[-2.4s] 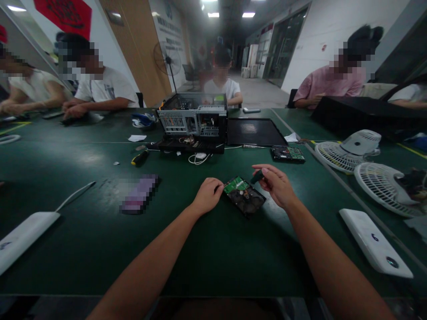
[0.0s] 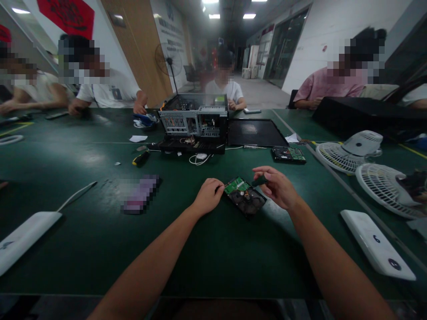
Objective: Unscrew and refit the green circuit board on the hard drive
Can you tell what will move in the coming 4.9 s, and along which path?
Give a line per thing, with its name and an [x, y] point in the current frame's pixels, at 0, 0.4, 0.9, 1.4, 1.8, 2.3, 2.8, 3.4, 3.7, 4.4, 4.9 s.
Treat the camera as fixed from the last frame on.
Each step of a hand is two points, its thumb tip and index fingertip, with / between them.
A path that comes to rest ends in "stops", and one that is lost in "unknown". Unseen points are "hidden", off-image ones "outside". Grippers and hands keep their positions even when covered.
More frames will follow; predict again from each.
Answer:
dark green-handled screwdriver: [258, 181] [258, 179] [258, 181] [259, 182] [257, 177] [258, 179] [258, 182] [256, 180] [258, 177] [232, 185] [208, 180]
left hand: [223, 186]/[226, 188] [223, 187]/[226, 188] [223, 186]/[226, 188] [223, 186]/[226, 188] [223, 186]/[226, 188] [223, 187]/[226, 188] [223, 186]/[226, 188] [223, 186]/[226, 188] [223, 186]/[226, 187] [234, 188]/[236, 183] [210, 174]/[214, 177]
right hand: [264, 175]/[256, 170] [265, 170]/[261, 172] [264, 175]/[264, 174] [264, 175]/[256, 176] [264, 170]/[260, 172] [263, 172]/[260, 173] [263, 175]/[257, 177] [261, 174]/[257, 172] [261, 172]/[261, 168] [241, 187]/[242, 182] [233, 207]/[243, 177]

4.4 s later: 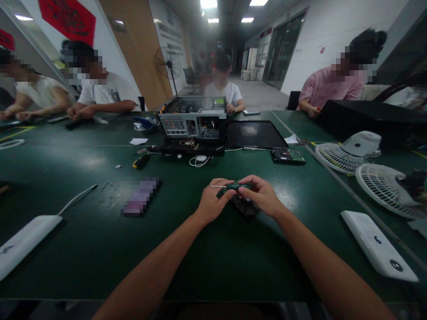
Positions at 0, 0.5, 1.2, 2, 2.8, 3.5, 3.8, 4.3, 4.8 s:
black hard drive: [246, 204] [237, 196] [237, 185] [246, 190] [331, 179] [315, 172] [266, 187] [227, 194] [222, 199]
green circuit board: [236, 189] [236, 189] [233, 177] [238, 174] [322, 167] [278, 177] stops
dark green-handled screwdriver: [231, 187] [207, 182] [220, 190] [217, 188] [219, 190] [219, 199] [218, 199] [205, 181] [201, 181]
left hand: [233, 190]/[235, 185] [209, 176]/[213, 179] [234, 187]/[233, 193] [232, 185]/[231, 191] [232, 189]/[235, 189] [227, 186]/[230, 181] [228, 186]/[230, 182] [215, 181]/[215, 180] [210, 181]/[211, 181]
right hand: [240, 189]/[241, 184] [232, 209]/[242, 178] [233, 195]/[245, 172] [261, 181]/[237, 184] [341, 172]/[327, 173] [321, 166]/[312, 165] [276, 179]/[260, 180] [235, 193]/[235, 197] [246, 187]/[251, 195]

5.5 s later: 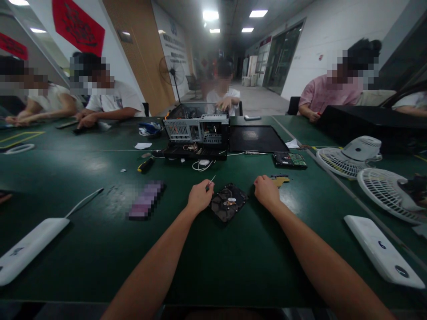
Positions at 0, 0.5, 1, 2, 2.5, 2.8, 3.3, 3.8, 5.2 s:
green circuit board: [282, 180] [282, 180] [279, 182] [277, 180] [275, 177] [280, 173] [305, 180] [293, 178] [287, 175]
right hand: [256, 182]/[255, 183] [258, 184]/[255, 181] [291, 180]/[293, 178] [268, 180]/[282, 171] [266, 181]/[275, 168] [281, 172]/[289, 164] [304, 179]/[312, 174] [291, 177]/[301, 169] [290, 176]/[287, 173]

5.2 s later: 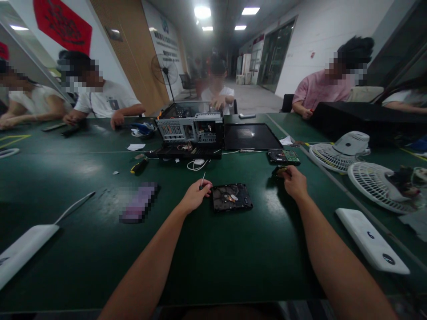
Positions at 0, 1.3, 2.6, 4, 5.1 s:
black hard drive: [231, 197] [231, 197] [230, 196] [224, 185] [239, 182]
green circuit board: [280, 172] [275, 170] [266, 175] [261, 176] [244, 179]
dark green-handled screwdriver: [202, 185] [201, 185] [209, 192] [205, 186] [229, 171]
left hand: [210, 184]/[212, 185] [211, 184]/[212, 185] [219, 209]/[218, 182] [216, 194]/[211, 175] [238, 176]/[237, 171]
right hand: [284, 173]/[281, 169] [277, 171]/[279, 169] [267, 172]/[268, 170] [261, 173]/[260, 169] [246, 179]/[248, 175]

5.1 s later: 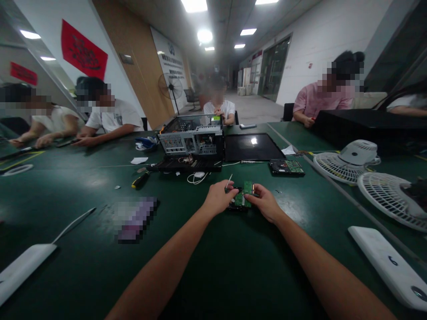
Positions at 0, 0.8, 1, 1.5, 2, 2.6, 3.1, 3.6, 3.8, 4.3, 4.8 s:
black hard drive: [236, 200] [227, 191] stops
dark green-handled screwdriver: [228, 186] [233, 186] [232, 186] [234, 187] [235, 187] [236, 190] [236, 198] [236, 203] [236, 204] [230, 199] [232, 204]
left hand: [237, 191]/[236, 185] [236, 193]/[236, 192] [236, 193]/[236, 192] [236, 194]/[237, 193] [234, 198]/[236, 193] [234, 200]/[236, 193] [233, 200]/[235, 204] [232, 205]/[234, 209] [231, 206]/[235, 210] [227, 205]/[230, 206] [229, 207]/[233, 209]
right hand: [246, 195]/[248, 189] [244, 193]/[246, 178] [243, 194]/[246, 179] [243, 195]/[245, 181] [242, 196]/[243, 184] [242, 197]/[243, 186] stops

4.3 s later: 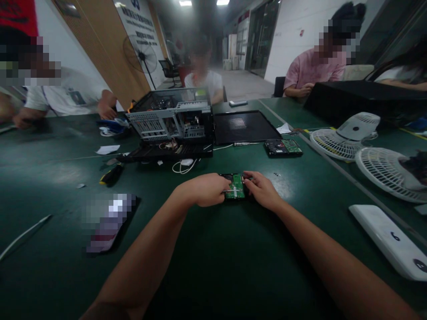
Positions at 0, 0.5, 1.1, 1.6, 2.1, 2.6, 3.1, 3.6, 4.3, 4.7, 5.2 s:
green circuit board: [236, 187] [236, 186] [239, 186] [242, 187] [237, 183] [237, 180] [238, 180] [238, 181] [238, 180] [251, 189] [248, 189]
dark green-handled screwdriver: [227, 191] [229, 196] [241, 178] [271, 171] [264, 174] [291, 169] [290, 172] [287, 173] [284, 172] [270, 178] [263, 181]
left hand: [225, 198]/[228, 199] [226, 200]/[232, 201] [255, 164]/[262, 163] [244, 198]/[239, 191] [252, 206]/[243, 195] [245, 197]/[242, 191] [241, 195]/[242, 194] [242, 197]/[243, 199] [243, 198]/[244, 194] [248, 204]/[251, 203] [249, 203]/[252, 200]
right hand: [244, 181]/[241, 173] [241, 184]/[240, 174] [244, 190]/[247, 175] [262, 173]/[262, 170] [261, 176]/[258, 175] [285, 168]/[284, 167] [285, 171]/[284, 171] [281, 174]/[282, 174] [275, 171]/[275, 168] [257, 180]/[258, 179] [253, 184]/[254, 183]

